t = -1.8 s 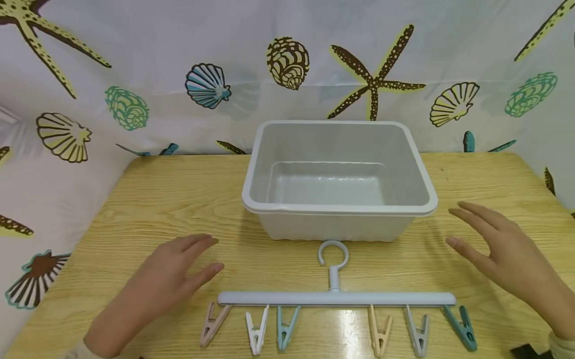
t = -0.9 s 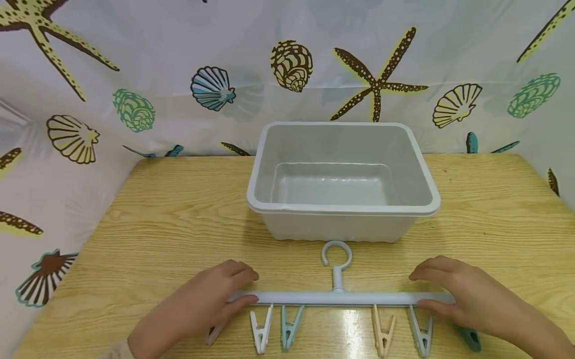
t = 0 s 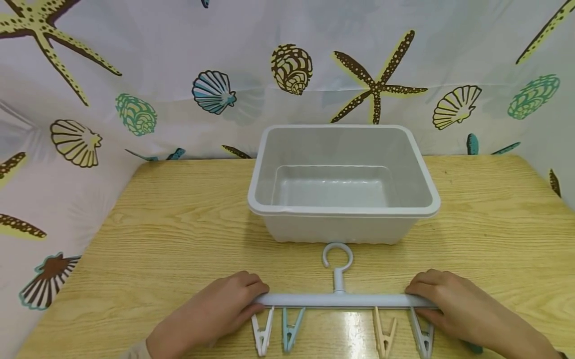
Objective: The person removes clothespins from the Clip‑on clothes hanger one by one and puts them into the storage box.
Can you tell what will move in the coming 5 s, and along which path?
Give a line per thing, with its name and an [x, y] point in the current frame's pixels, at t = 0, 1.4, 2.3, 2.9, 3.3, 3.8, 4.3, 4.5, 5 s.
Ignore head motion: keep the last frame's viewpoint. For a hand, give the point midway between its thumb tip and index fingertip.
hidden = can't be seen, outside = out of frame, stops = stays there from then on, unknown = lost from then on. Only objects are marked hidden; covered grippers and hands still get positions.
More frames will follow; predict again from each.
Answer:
white clip hanger: [340, 300] [337, 300] [337, 303] [340, 298] [341, 291] [344, 277] [343, 248] [336, 240] [333, 196]
dark teal clothespin: [474, 347] [476, 349] hidden hidden [447, 321] [449, 301] [453, 277] [446, 267] [446, 231]
gray clothespin: [423, 336] [423, 336] [424, 339] [421, 331] [418, 317] [424, 303] [423, 276] [416, 264] [416, 226]
pale yellow clothespin: [385, 336] [385, 336] [385, 338] [384, 329] [381, 315] [387, 299] [384, 272] [377, 261] [376, 223]
left hand: [254, 289] [247, 291] [243, 294] [240, 290] [242, 283] [241, 263] [240, 239] [255, 233] [282, 195]
right hand: [382, 292] [383, 291] [387, 297] [391, 293] [394, 288] [402, 273] [407, 248] [403, 237] [403, 197]

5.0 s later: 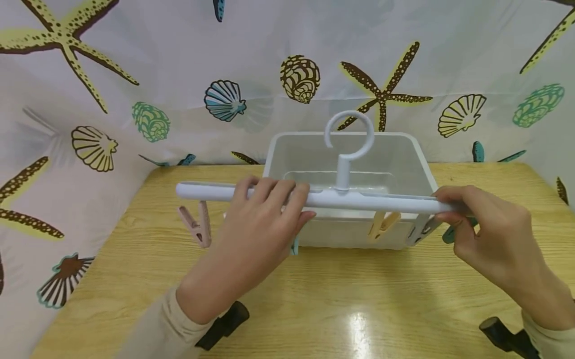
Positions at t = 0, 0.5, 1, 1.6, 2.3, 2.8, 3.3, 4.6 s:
white clip hanger: [341, 199] [333, 169] [317, 162] [322, 164] [318, 176] [317, 181] [319, 181] [313, 183]
dark teal clothespin: [452, 232] [447, 205] [448, 183] [457, 201] [476, 200] [466, 200] [478, 202] [473, 208]
gray clothespin: [422, 229] [418, 200] [414, 190] [417, 199] [406, 204] [402, 209] [407, 214] [399, 214]
pale yellow clothespin: [383, 225] [376, 199] [368, 192] [372, 196] [367, 206] [365, 210] [368, 215] [360, 215]
left hand: [292, 198] [297, 169] [277, 166] [284, 169] [280, 183] [277, 186] stops
right hand: [409, 200] [406, 171] [433, 150] [420, 189] [427, 194] [430, 199] [439, 199] [427, 204]

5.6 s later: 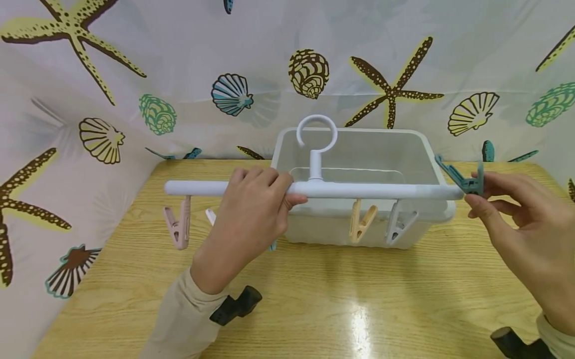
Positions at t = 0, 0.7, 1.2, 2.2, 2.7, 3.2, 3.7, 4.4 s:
white clip hanger: [315, 188] [320, 201] [322, 208] [324, 212] [324, 213] [322, 213] [321, 207] [327, 200]
dark teal clothespin: [468, 182] [473, 162] [456, 159] [424, 159] [412, 159] hidden hidden hidden
gray clothespin: [400, 224] [404, 238] [405, 244] [408, 250] [408, 252] [405, 252] [404, 244] [413, 238]
pale yellow clothespin: [361, 222] [364, 235] [366, 241] [367, 245] [367, 247] [365, 247] [364, 240] [372, 233]
left hand: [277, 193] [282, 200] [284, 206] [285, 211] [284, 213] [282, 213] [282, 208] [289, 202]
right hand: [439, 188] [442, 169] [431, 167] [403, 167] [392, 166] [387, 170] [420, 182] [387, 238]

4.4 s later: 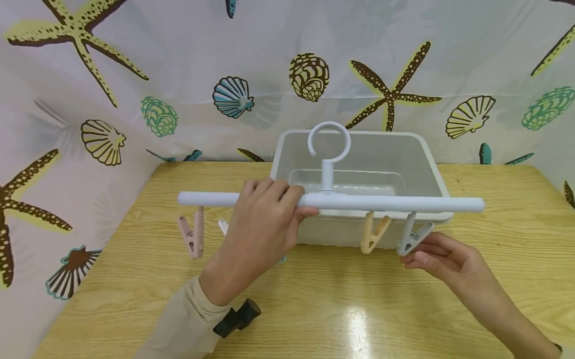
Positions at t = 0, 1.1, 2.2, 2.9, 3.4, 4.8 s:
gray clothespin: [412, 237] [425, 231] [437, 228] [436, 229] [443, 224] [421, 228]
pale yellow clothespin: [373, 233] [368, 239] [374, 236] [377, 237] [386, 235] [367, 231]
left hand: [291, 203] [284, 216] [287, 217] [288, 218] [292, 217] [282, 211]
right hand: [387, 239] [384, 231] [400, 226] [394, 232] [398, 227] [395, 233]

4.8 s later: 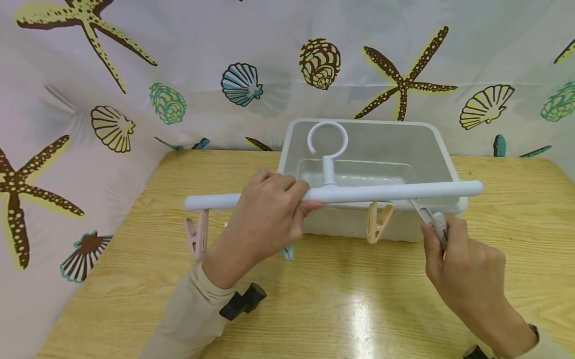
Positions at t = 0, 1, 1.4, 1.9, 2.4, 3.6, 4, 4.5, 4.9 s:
gray clothespin: [434, 221] [438, 228] [442, 225] [448, 211] [448, 200] [449, 171] [450, 159] [446, 159] [439, 155]
right hand: [406, 225] [411, 230] [414, 223] [420, 212] [423, 201] [424, 174] [422, 163] [420, 164] [414, 160]

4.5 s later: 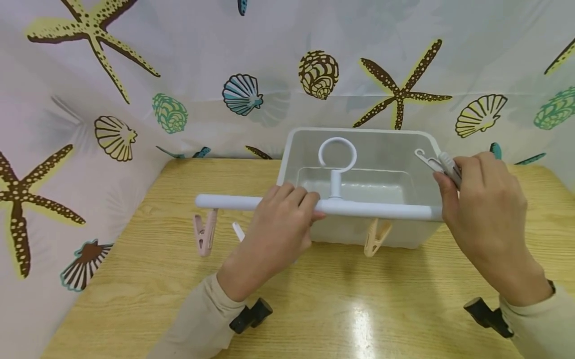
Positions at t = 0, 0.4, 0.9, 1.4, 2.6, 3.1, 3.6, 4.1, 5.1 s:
gray clothespin: [442, 166] [435, 161] [432, 158] [424, 147] hidden hidden hidden hidden hidden
pale yellow clothespin: [376, 237] [375, 240] [376, 243] [375, 244] [373, 242] [373, 242] [380, 241] [382, 241] [404, 245]
left hand: [301, 204] [300, 205] [301, 207] [300, 209] [299, 207] [299, 207] [300, 205] [301, 205] [301, 218]
right hand: [418, 170] [411, 167] [408, 163] [400, 155] [385, 147] [398, 161] [376, 239] [356, 232] [374, 250]

